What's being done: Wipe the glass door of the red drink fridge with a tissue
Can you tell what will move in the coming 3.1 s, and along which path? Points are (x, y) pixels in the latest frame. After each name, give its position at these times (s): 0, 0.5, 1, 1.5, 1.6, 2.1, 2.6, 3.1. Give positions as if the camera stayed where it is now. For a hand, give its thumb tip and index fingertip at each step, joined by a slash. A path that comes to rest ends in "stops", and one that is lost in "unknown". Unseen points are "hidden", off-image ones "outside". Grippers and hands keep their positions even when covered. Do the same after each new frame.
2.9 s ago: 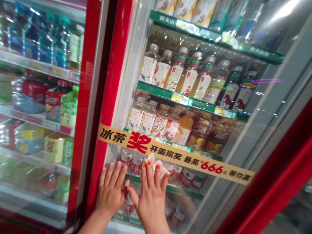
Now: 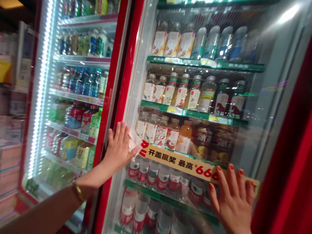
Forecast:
white tissue: (132, 138) (150, 114) (177, 142) (195, 151) (198, 136) (221, 131) (253, 118) (158, 150)
left hand: (140, 148)/(130, 129) (152, 127)/(144, 105) (171, 150)/(180, 124) (189, 154)/(213, 137) (192, 147)/(215, 126) (221, 148)/(237, 122) (251, 137)/(270, 108) (158, 158)/(164, 139)
right hand: (214, 185)/(222, 171) (210, 184)/(227, 171) (212, 183)/(228, 170) (207, 181)/(223, 169) (208, 181)/(224, 169) (218, 185)/(237, 174) (225, 190)/(251, 188) (225, 193)/(242, 184)

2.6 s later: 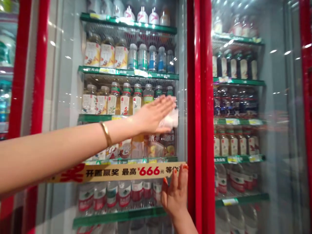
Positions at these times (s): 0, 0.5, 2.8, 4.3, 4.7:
white tissue: (169, 117) (95, 170) outside outside outside
left hand: (170, 132)/(176, 107) (100, 177)/(100, 155) unknown
right hand: (167, 181)/(173, 172) (165, 184)/(167, 172) outside unknown

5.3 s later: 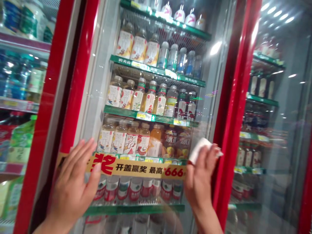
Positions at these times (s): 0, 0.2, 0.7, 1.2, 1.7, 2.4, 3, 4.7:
white tissue: (203, 150) (172, 161) (200, 154) (200, 137) (184, 125) (100, 116) (159, 183) (165, 189)
left hand: (102, 162)/(97, 140) (114, 153)/(109, 134) (114, 155)/(109, 137) (105, 159)/(103, 142) (106, 160)/(96, 141) (95, 163)/(78, 146) (103, 162)/(96, 143) unknown
right hand: (185, 165)/(201, 150) (150, 183)/(170, 157) (170, 157)/(191, 141) (168, 147)/(187, 129) (152, 139)/(172, 120) (85, 144)/(90, 114) (144, 206)/(153, 178) (136, 206)/(156, 186)

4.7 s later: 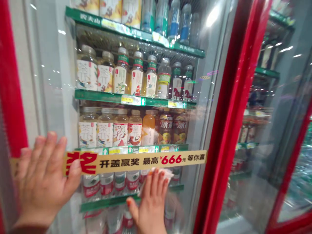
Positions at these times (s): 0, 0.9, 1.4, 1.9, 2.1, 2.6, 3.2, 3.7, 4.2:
white tissue: (160, 177) (186, 157) (175, 150) (159, 142) (173, 162) (192, 150) (195, 122) (169, 101) (189, 101)
right hand: (129, 199)/(149, 176) (157, 174)/(176, 158) (148, 171)/(168, 151) (134, 171)/(151, 146) (145, 179)/(160, 158) (160, 162)/(177, 144) (163, 139)/(184, 121) (141, 124)/(160, 98) (160, 122)/(181, 99)

